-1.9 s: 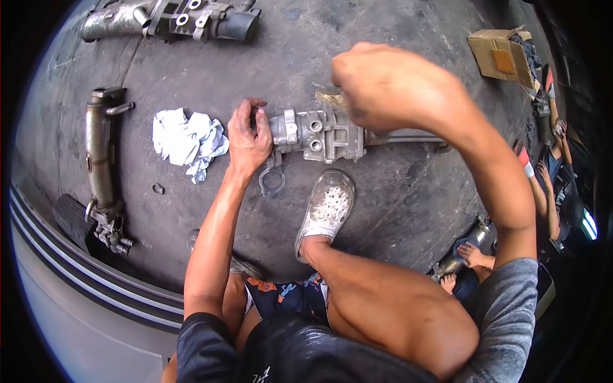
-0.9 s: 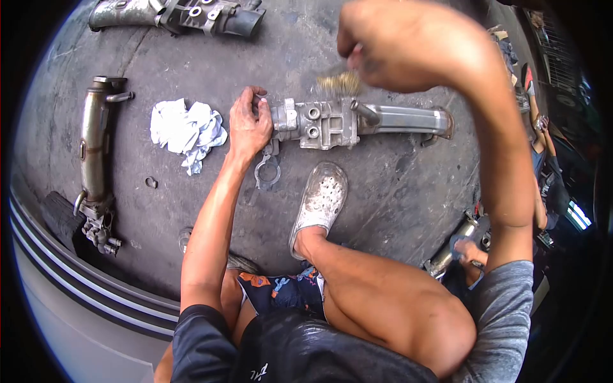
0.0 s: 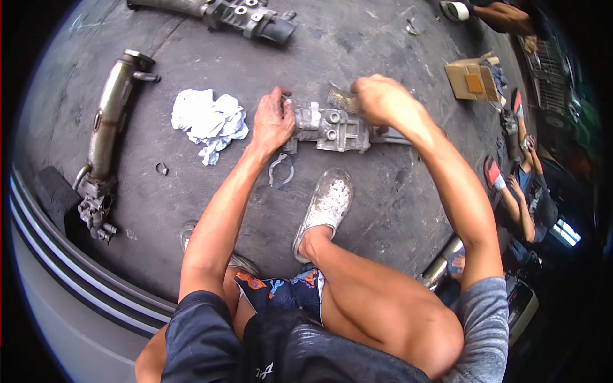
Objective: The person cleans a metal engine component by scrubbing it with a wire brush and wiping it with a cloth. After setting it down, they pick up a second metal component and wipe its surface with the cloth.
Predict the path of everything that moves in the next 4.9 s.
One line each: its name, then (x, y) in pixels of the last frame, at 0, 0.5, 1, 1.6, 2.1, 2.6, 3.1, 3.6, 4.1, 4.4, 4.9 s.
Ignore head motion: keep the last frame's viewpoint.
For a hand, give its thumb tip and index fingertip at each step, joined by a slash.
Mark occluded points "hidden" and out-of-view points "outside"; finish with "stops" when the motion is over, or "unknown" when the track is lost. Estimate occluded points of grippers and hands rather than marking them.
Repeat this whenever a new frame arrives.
wire brush with red handle: (345, 99) (287, 92) (277, 99) (339, 180) (296, 140) (288, 151) (289, 157) (298, 143) (425, 166) (456, 165) (460, 159)
left hand: (287, 100)/(285, 93) (241, 67)/(240, 63) (193, 66)/(193, 61) (269, 92)/(263, 99) (254, 81)/(247, 87) (251, 89)/(243, 96) (257, 89)/(249, 91) (262, 99)/(255, 99) (284, 157)/(269, 125) (291, 156)/(270, 120) (284, 152)/(292, 108)
right hand: (357, 98)/(362, 93) (308, 88)/(306, 87) (304, 98)/(293, 86) (363, 207)/(357, 191) (321, 141)/(324, 134) (310, 145)/(316, 141) (308, 142)/(312, 141) (320, 148)/(332, 139) (415, 189)/(414, 179) (433, 170)/(433, 166) (440, 158)/(440, 155)

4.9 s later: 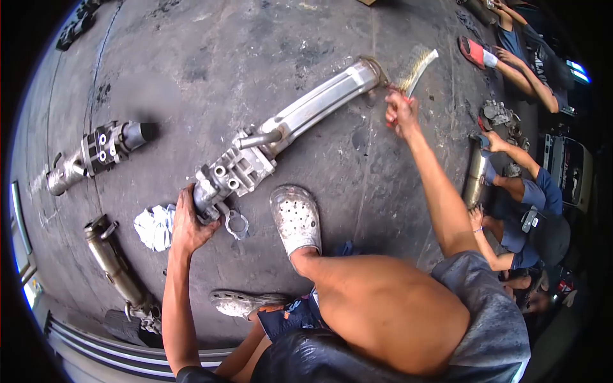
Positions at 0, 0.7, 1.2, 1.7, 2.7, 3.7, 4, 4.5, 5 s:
metal EGR cooler with cast valve body and labels: (268, 146) (262, 146) (276, 165) (273, 160) (267, 144) (251, 197) (251, 195) (254, 191) (236, 200)
wire brush with red handle: (413, 77) (402, 77) (380, 58) (371, 52) (348, 47) (296, 220) (256, 214) (229, 208) (269, 227)
left hand: (216, 220)/(194, 183) (215, 221)/(194, 184) (223, 237)/(218, 211) (231, 242)/(213, 202) (211, 207)/(191, 189) (229, 226)/(207, 203) (229, 224)/(204, 201) (227, 221)/(202, 201) (224, 227)/(199, 205)
right hand: (386, 94)/(387, 87) (364, 93)/(388, 83) (379, 89)/(390, 61) (374, 84)/(381, 55) (365, 62)/(366, 42) (330, 240)/(312, 222) (293, 235)/(267, 222) (269, 229)/(245, 214) (300, 261)/(281, 223)

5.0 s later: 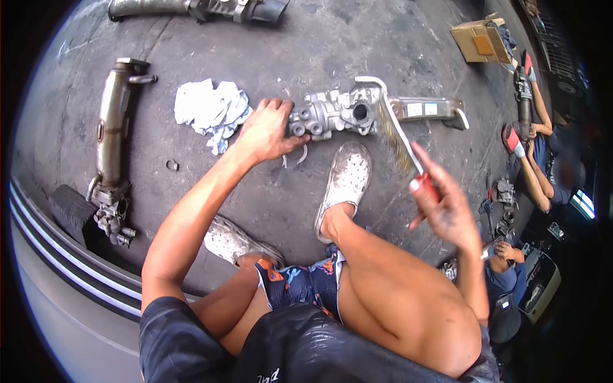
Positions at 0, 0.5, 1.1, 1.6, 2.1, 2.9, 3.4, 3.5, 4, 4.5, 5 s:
metal EGR cooler with cast valve body and labels: (376, 110) (380, 118) (375, 120) (377, 113) (376, 112) (352, 119) (373, 122) (380, 117) (353, 118) (380, 116) (380, 114)
wire brush with red handle: (402, 144) (338, 91) (323, 92) (339, 86) (345, 82) (337, 105) (318, 80) (328, 70) (337, 99) (334, 91) (345, 85)
left hand: (303, 139)/(287, 105) (304, 137)/(286, 113) (303, 138)/(285, 115) (302, 141)/(284, 116) (304, 140)/(284, 115) (305, 138)/(284, 112) (304, 139)/(281, 115) (301, 145)/(280, 121) (301, 139)/(278, 113) (300, 141)/(277, 112) (300, 140)/(279, 107)
right hand: (414, 185)/(415, 145) (361, 91)/(360, 87) (349, 98)/(356, 96) (359, 81)/(359, 72) (371, 87)/(360, 78) (360, 103)/(357, 97) (332, 82)/(329, 73) (347, 77)/(346, 67) (360, 105)/(355, 96) (348, 89)/(347, 86) (364, 79)/(361, 74)

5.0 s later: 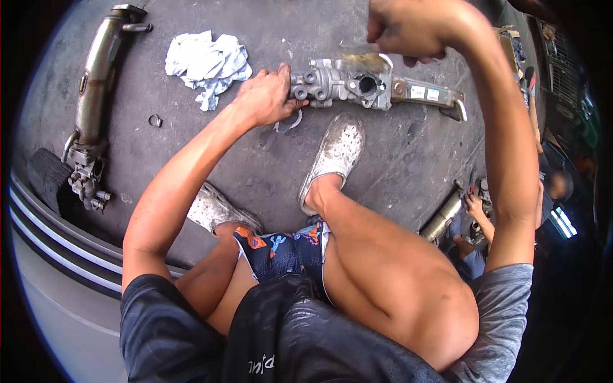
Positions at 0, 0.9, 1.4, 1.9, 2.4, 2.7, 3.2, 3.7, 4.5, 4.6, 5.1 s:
metal EGR cooler with cast valve body and labels: (386, 90) (391, 88) (393, 89) (394, 89) (396, 84) (394, 80) (391, 74) (393, 77) stops
wire brush with red handle: (364, 53) (391, 48) (422, 53) (396, 62) (404, 43) (381, 44) (398, 28) (374, 43) (324, 30) (345, 14) outside
left hand: (298, 103)/(280, 67) (301, 104)/(281, 69) (303, 103)/(279, 70) (301, 103)/(279, 67) (293, 106)/(283, 72) (283, 108)/(284, 66) (283, 107)/(286, 68) (286, 107)/(286, 66) (246, 82)/(231, 52) (243, 76)/(228, 52) (225, 81)/(221, 54)
right hand: (386, 50)/(381, 45) (428, 48)/(424, 43) (441, 55)/(438, 43) (419, 56)/(410, 49) (421, 41)/(421, 37) (399, 43)/(400, 38) (417, 21)/(417, 20) (388, 34)/(391, 34) (346, 29)/(342, 22) (374, 15)/(368, 10) (374, 3)/outside

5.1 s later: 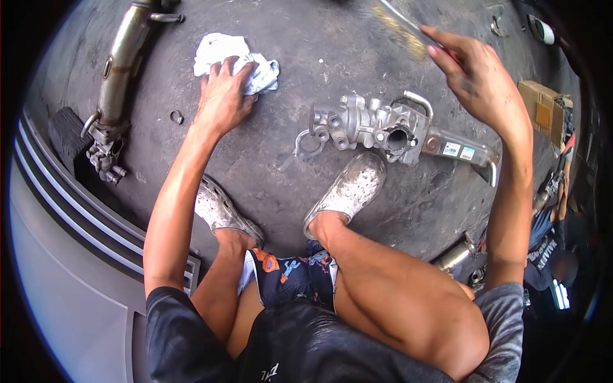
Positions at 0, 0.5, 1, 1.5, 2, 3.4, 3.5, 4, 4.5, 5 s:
wire brush with red handle: (407, 29) (400, 70) (429, 63) (419, 50) (423, 58) (441, 67) (449, 73) (377, 147) (396, 166) (419, 215)
crumpled white cloth: (236, 60) (322, 115) (312, 103) (312, 115) (312, 131) (344, 129) (337, 133) (241, 67) (289, 118) (364, 125)
left hand: (251, 95)/(251, 65) (330, 105)/(333, 90) (311, 103)/(308, 87) (326, 98)/(326, 86) (301, 123)/(300, 130) (326, 160)/(332, 140) (309, 158)/(314, 139) (241, 87)/(234, 74) (302, 130)/(282, 135) (348, 163)/(354, 138)
right hand: (427, 54)/(423, 35) (430, 95)/(424, 77) (449, 92)/(447, 72) (443, 78)/(439, 59) (445, 88)/(443, 66) (464, 102)/(463, 81) (470, 105)/(468, 84) (408, 167)/(403, 155) (421, 189)/(416, 167) (439, 229)/(434, 218)

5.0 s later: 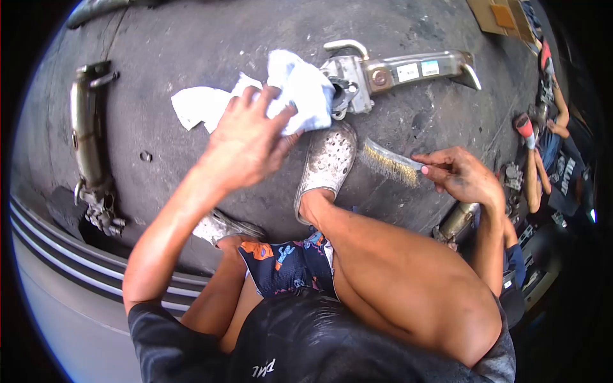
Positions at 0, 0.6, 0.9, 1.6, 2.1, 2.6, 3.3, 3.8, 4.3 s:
metal EGR cooler with cast valve body and labels: (366, 81) (366, 81) (366, 81) (359, 77) (352, 72) (352, 50) (172, 139) (135, 221) (144, 217)
wire brush with red handle: (400, 163) (400, 195) (400, 195) (400, 195) (400, 195) (400, 195) (400, 195) hidden hidden
crumpled white cloth: (287, 91) (171, 139) (202, 200) (245, 148) (241, 134) (240, 121) (153, 201) (144, 263) (152, 263)
left hand: (288, 134)/(284, 108) (211, 187)/(180, 185) (199, 195)/(205, 166) (253, 107)/(232, 132) (257, 102)/(229, 121) (249, 97)/(221, 107) (151, 183)/(149, 197) (143, 258)/(149, 266) (146, 258)/(149, 263)
right hand: (425, 171)/(417, 160) (416, 189)/(419, 187) (490, 70)/(492, 73) (456, 59)/(460, 65) (464, 58)/(466, 63) (512, 71)/(503, 62) outside/(458, 6) (147, 107)/(166, 93) (170, 92)/(175, 87)

